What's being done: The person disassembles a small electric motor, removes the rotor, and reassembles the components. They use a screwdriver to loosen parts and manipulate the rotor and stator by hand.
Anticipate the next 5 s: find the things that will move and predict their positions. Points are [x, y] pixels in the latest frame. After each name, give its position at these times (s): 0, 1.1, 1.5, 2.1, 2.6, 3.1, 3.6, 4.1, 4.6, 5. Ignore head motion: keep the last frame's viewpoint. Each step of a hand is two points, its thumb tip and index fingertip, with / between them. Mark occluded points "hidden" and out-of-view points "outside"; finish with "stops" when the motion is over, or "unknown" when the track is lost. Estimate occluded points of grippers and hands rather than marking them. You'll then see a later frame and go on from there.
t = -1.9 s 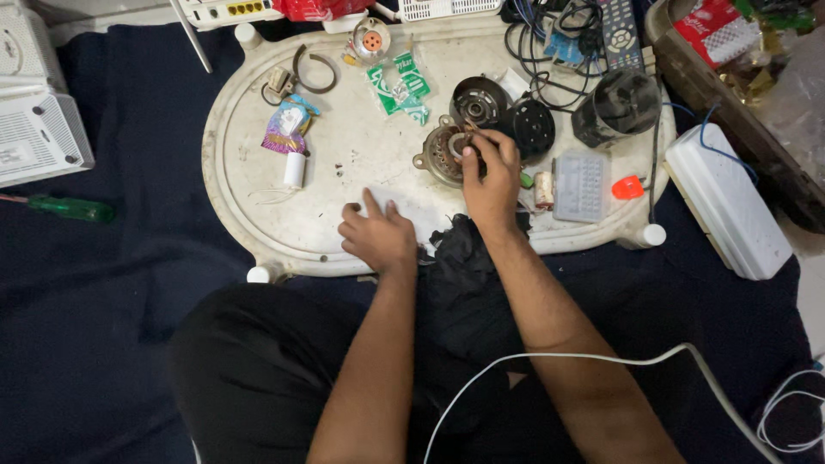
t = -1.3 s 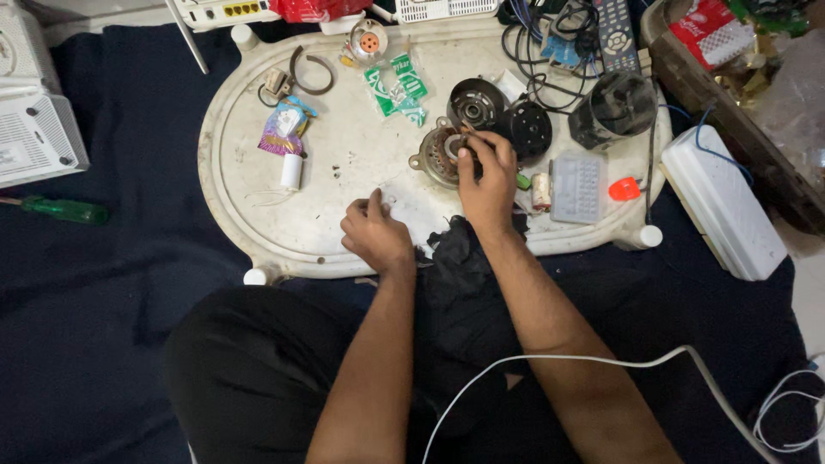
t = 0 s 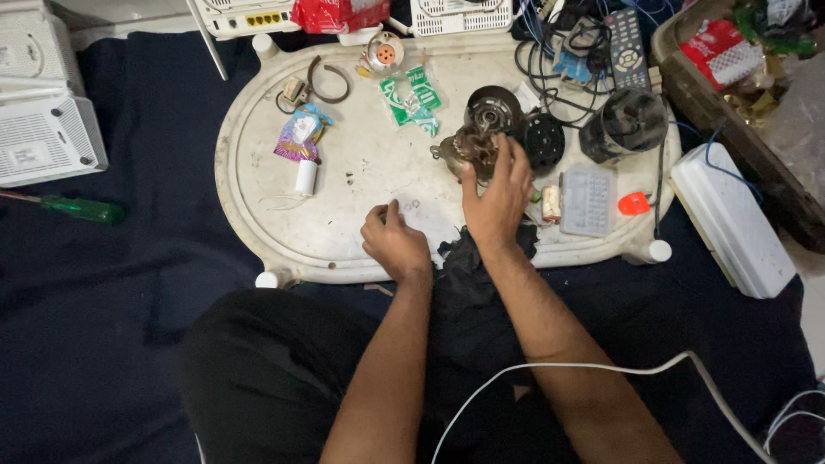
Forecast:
motor stator with copper windings on metal base: [469, 152] [472, 154] [472, 154] [472, 154] [472, 154] [472, 154] [472, 154] [492, 160] [490, 168] [485, 184]
left hand: [400, 221]/[396, 202] [404, 216]/[404, 207] [411, 217]/[412, 206] [424, 194]/[418, 196] [400, 187]/[399, 189] [414, 189]/[411, 193] [471, 171]/[470, 167] [485, 121]/[480, 118] [485, 161]/[484, 154] [479, 183]/[479, 176]
right hand: [466, 169]/[500, 137] [414, 211]/[416, 199] [419, 213]/[423, 209] [430, 195]/[429, 188] [422, 193]/[432, 163] [431, 200]/[428, 190] [512, 139]/[512, 126] [507, 130]/[507, 120] [499, 131]/[496, 123] [491, 152]/[488, 145]

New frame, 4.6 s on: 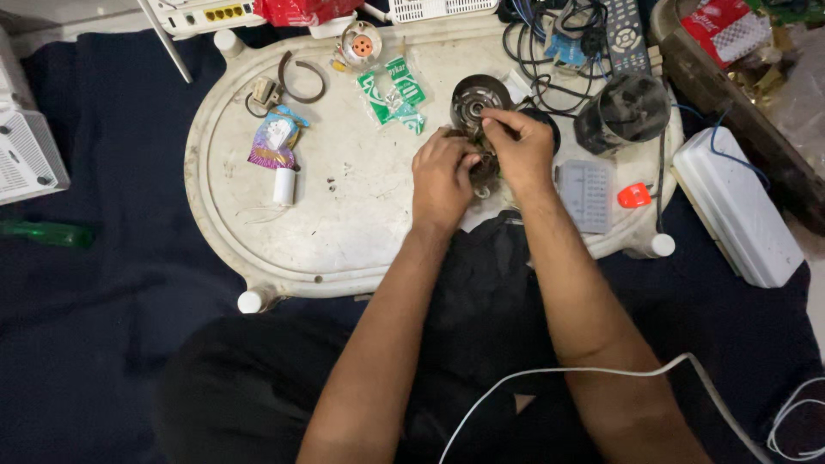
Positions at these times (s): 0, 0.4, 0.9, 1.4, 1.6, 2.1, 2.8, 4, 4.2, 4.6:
motor stator with copper windings on metal base: [478, 162] [473, 180] [469, 189] [467, 192] [467, 192] [465, 194] stops
left hand: [473, 157]/[472, 149] [467, 180]/[466, 174] [466, 195]/[466, 187] [467, 198]/[467, 189] [467, 199]/[467, 191] [463, 205]/[464, 194] [456, 193]/[451, 186] [454, 192]/[450, 185] stops
right hand: [487, 123]/[484, 114] [479, 146]/[476, 138] [474, 151]/[469, 145] [475, 155]/[466, 151] [475, 159]/[464, 153] [473, 168]/[465, 156] [471, 188]/[469, 171] [469, 196]/[473, 174] [473, 193]/[468, 178] [480, 191]/[471, 177]

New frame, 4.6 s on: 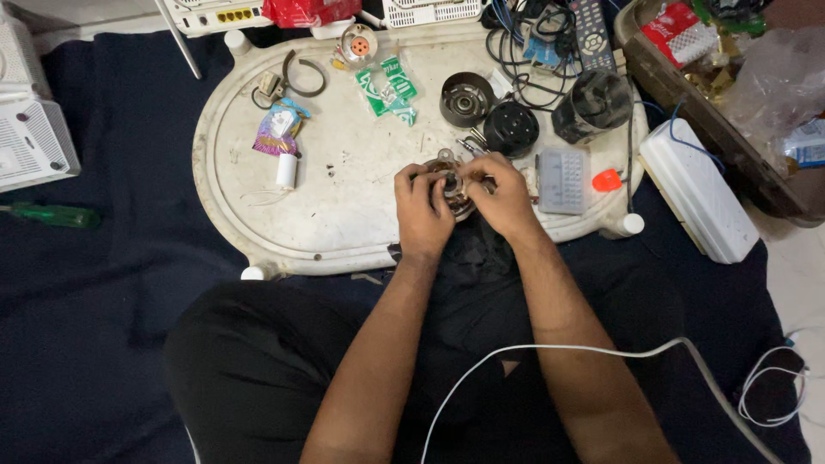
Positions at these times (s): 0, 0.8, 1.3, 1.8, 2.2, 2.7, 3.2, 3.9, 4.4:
black cup-shaped motor rotor: [467, 99] [467, 99] [464, 96] [465, 101] [451, 128] [454, 137] stops
left hand: [440, 184]/[437, 177] [447, 155]/[445, 155] [457, 169]/[456, 166] [440, 161]/[439, 158] [441, 166]/[438, 160] [450, 166]/[447, 160] [455, 168]/[451, 157] [460, 170]/[444, 147] [456, 168]/[437, 145]
right hand: [469, 183]/[461, 170] [466, 180]/[454, 174] [458, 140]/[466, 113] [471, 139]/[478, 131] [458, 169]/[464, 159] [460, 165]/[456, 152] [463, 166]/[465, 158] [469, 147]/[473, 144] [471, 150]/[470, 140]

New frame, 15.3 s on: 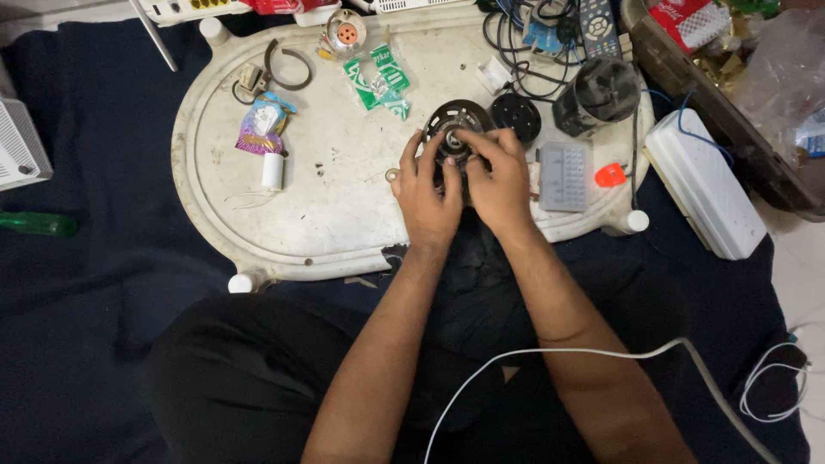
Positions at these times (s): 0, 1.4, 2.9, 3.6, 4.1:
motor stator with copper windings on metal base: [438, 188] [457, 186] [457, 187] [431, 183] [419, 181]
black cup-shaped motor rotor: [459, 133] [486, 126] [493, 130] [466, 156] [476, 143]
left hand: [451, 162]/[440, 134] [477, 172]/[442, 132] [470, 171]/[459, 139] [442, 184]/[443, 158] [416, 164]/[404, 154]
right hand: [473, 160]/[461, 132] [489, 148]/[497, 117] [534, 116]/[493, 113] [456, 188]/[467, 128] [451, 171]/[498, 107]

